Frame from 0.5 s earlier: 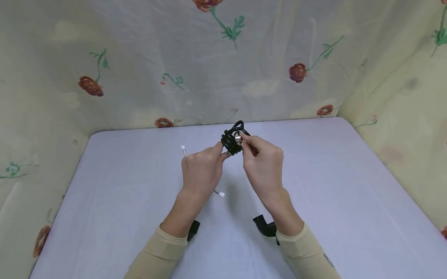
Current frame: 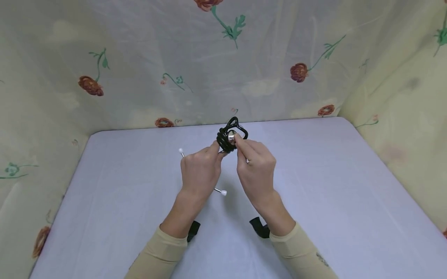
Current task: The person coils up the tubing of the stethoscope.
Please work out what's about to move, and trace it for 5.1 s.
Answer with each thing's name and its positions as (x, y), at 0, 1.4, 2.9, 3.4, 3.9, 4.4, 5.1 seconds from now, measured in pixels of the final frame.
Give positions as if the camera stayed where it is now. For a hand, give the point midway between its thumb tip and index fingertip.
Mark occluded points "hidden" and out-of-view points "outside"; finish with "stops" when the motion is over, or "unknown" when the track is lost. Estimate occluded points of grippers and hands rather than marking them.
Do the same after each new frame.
black stethoscope: (223, 143) (229, 145) (233, 146) (237, 147) stops
left hand: (231, 149) (236, 150) (241, 152) (244, 155) (242, 155) stops
right hand: (244, 139) (245, 140) (253, 133) stops

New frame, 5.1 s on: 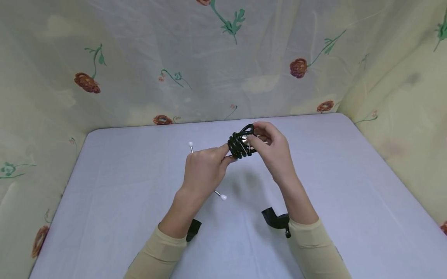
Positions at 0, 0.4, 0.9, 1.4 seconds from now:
black stethoscope: (235, 147) (234, 160) (228, 171) hidden
left hand: (241, 155) (237, 169) (233, 176) unknown
right hand: (257, 131) (267, 129) (264, 133) unknown

